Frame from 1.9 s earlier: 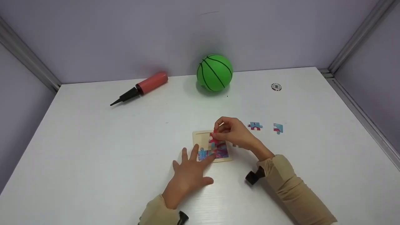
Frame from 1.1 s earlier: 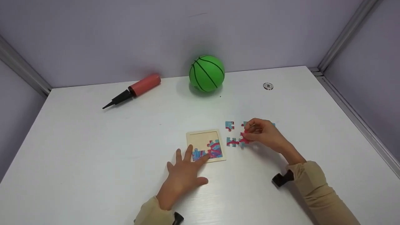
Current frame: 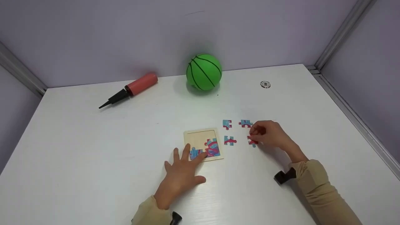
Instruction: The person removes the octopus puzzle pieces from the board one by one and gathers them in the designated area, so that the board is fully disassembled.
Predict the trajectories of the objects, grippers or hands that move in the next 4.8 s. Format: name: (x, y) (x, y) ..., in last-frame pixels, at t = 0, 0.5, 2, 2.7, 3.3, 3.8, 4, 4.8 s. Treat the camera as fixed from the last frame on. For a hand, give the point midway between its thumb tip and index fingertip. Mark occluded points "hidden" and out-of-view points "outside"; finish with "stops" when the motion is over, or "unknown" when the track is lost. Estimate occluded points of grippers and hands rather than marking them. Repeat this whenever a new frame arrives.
blue and red edge puzzle piece: (212, 142) (212, 142) (212, 145) (212, 144) (210, 143) (211, 138) (216, 138) (239, 136)
right hand: (250, 135) (239, 132) (208, 140) (209, 139) (208, 139) (210, 133) (215, 132) (238, 133)

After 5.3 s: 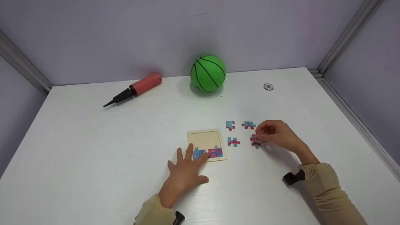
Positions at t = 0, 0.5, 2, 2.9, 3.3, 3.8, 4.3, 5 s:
blue and red edge puzzle piece: (257, 137) (270, 140) (273, 140) stops
blue corner puzzle piece: (198, 154) (198, 154) (198, 154) (198, 154) (198, 154) (197, 154) (198, 154) (205, 142)
right hand: (256, 133) (269, 135) (252, 127) (203, 140) (198, 146) (198, 147) (199, 148) (207, 136)

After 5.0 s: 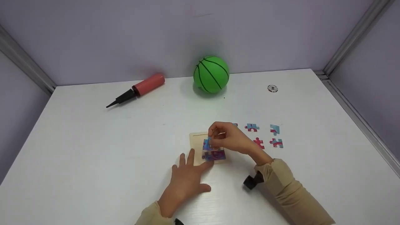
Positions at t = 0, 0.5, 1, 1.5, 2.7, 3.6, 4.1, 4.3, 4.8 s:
blue corner puzzle piece: (208, 144) (227, 150) (240, 159) stops
blue and purple edge puzzle piece: (209, 156) (209, 156) (209, 156) (209, 156) (209, 156) (209, 157) (208, 157) (207, 155) (214, 146)
left hand: (212, 173) (213, 174) (213, 173) (213, 173) (220, 168) stops
right hand: (210, 139) (228, 145) (240, 153) (240, 155) (214, 142) (207, 151) (206, 153) (207, 151) (215, 142)

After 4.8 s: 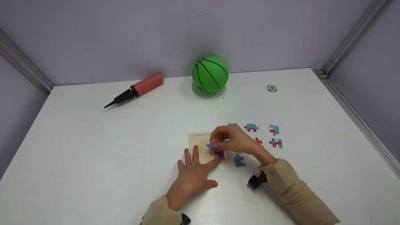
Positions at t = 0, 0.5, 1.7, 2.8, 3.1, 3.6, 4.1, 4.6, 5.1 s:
blue and purple edge puzzle piece: (213, 147) (232, 149) (260, 162) stops
pink and blue corner puzzle piece: (219, 154) (219, 154) (219, 154) (219, 154) (219, 154) (219, 155) (219, 156) (219, 153) (237, 149)
left hand: (219, 169) (220, 169) (220, 169) (208, 165) stops
right hand: (214, 143) (232, 146) (260, 157) (238, 152) (222, 147) (219, 150) (219, 150) (219, 145) (238, 146)

